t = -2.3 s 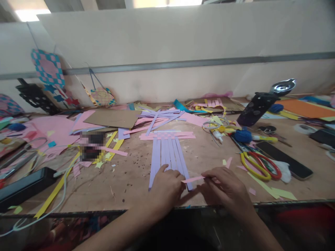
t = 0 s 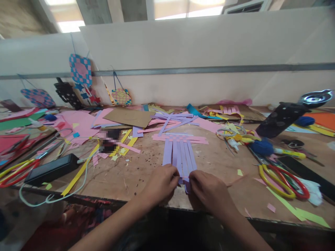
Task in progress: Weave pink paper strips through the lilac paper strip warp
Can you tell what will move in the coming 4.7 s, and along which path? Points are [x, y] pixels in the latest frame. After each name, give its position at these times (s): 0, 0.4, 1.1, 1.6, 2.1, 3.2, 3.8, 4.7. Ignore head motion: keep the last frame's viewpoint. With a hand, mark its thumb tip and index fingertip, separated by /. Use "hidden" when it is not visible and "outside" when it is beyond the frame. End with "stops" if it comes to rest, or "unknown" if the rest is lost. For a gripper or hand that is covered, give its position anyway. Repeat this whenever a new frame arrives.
long pink paper strip: [228, 184] [231, 188] [224, 195] [227, 196] [220, 196] [217, 185] [207, 183] [186, 182]
left hand: [175, 176]/[177, 180] [173, 171]/[174, 174] [175, 178]/[176, 177] [170, 177]/[169, 179] [169, 188]/[167, 184] [166, 178]/[168, 182] [162, 180]/[167, 178] [153, 173]/[157, 173]
right hand: [193, 179]/[193, 184] [195, 181]/[192, 183] [186, 178]/[185, 184] [185, 178]/[181, 178] [180, 180]/[179, 183] [182, 184]/[181, 190] [177, 183]/[175, 190] [211, 190]/[207, 186]

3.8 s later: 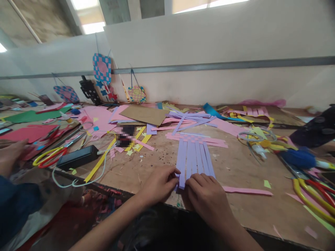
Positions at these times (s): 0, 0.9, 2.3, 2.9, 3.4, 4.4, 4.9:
long pink paper strip: [228, 189] [202, 185] [199, 184] [203, 183] [201, 183] stops
left hand: [176, 179]/[181, 178] [167, 171]/[171, 171] [172, 172]/[174, 174] [172, 172]/[174, 175] [171, 171]/[172, 174] [171, 173]/[175, 178] [168, 173]/[171, 177]
right hand: [192, 184]/[189, 192] [231, 197]/[225, 193] [218, 196]/[209, 184] [229, 193]/[225, 192] [228, 191]/[223, 194] [221, 196]/[207, 184] [213, 202]/[199, 193]

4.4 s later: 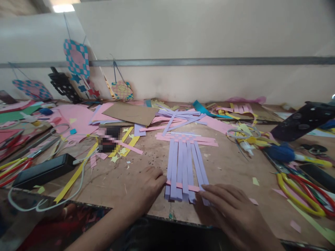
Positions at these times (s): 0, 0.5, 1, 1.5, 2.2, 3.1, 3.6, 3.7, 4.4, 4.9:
long pink paper strip: [194, 188] [192, 188] [196, 182] [194, 178] [195, 178] [192, 178] [192, 178] [192, 178] [191, 171] [189, 161]
left hand: [162, 181]/[167, 186] [159, 181]/[162, 185] [155, 177]/[157, 181] [152, 169]/[155, 173] [155, 180]/[163, 174] [157, 174]/[159, 173] [161, 171]/[159, 173] [162, 171]/[159, 174] [161, 164]/[164, 163] [160, 154]/[164, 154]
right hand: [215, 204]/[200, 192] [207, 211]/[193, 202] [210, 211]/[193, 202] [208, 209]/[192, 202] [204, 209]/[190, 197] [215, 188]/[209, 181] [213, 181]/[213, 186] [212, 183]/[213, 188] [212, 175]/[212, 182] [209, 162]/[209, 168]

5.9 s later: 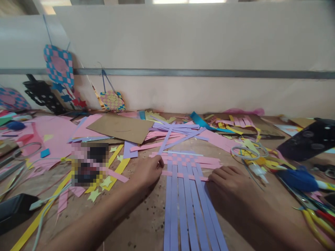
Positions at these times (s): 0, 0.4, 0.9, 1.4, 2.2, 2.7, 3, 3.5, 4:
long pink paper strip: [188, 176] [186, 172] [185, 170] stops
left hand: [156, 168]/[162, 168] [156, 163]/[161, 164] [155, 161]/[160, 162] [155, 160]/[161, 161] [155, 159]/[160, 162] [191, 199]/[190, 177] [206, 249]/[207, 199] [197, 227]/[207, 208] [193, 224]/[196, 193]
right hand: [211, 179]/[213, 187] [208, 176]/[210, 185] [207, 177]/[207, 183] [205, 173]/[207, 181] [205, 172]/[207, 180] [211, 178]/[206, 181] [211, 185]/[203, 183] unknown

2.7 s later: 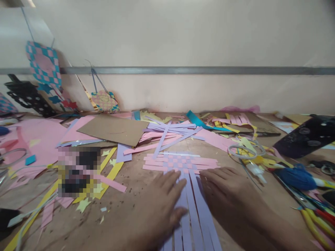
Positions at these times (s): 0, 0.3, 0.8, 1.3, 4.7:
left hand: [187, 206]/[186, 181] outside/[204, 204] [194, 233]/[205, 213] [190, 231]/[193, 197] [196, 221]/[203, 209]
right hand: [208, 181]/[203, 184] [208, 189]/[200, 186] unknown

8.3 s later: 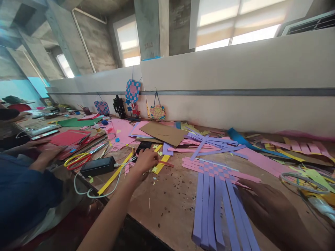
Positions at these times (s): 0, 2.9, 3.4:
pink paper strip: [160, 162] [193, 195] [194, 196]
left hand: [158, 161]/[157, 160] [210, 209]/[207, 210] [214, 214]/[210, 213]
right hand: [244, 191]/[238, 182] outside outside

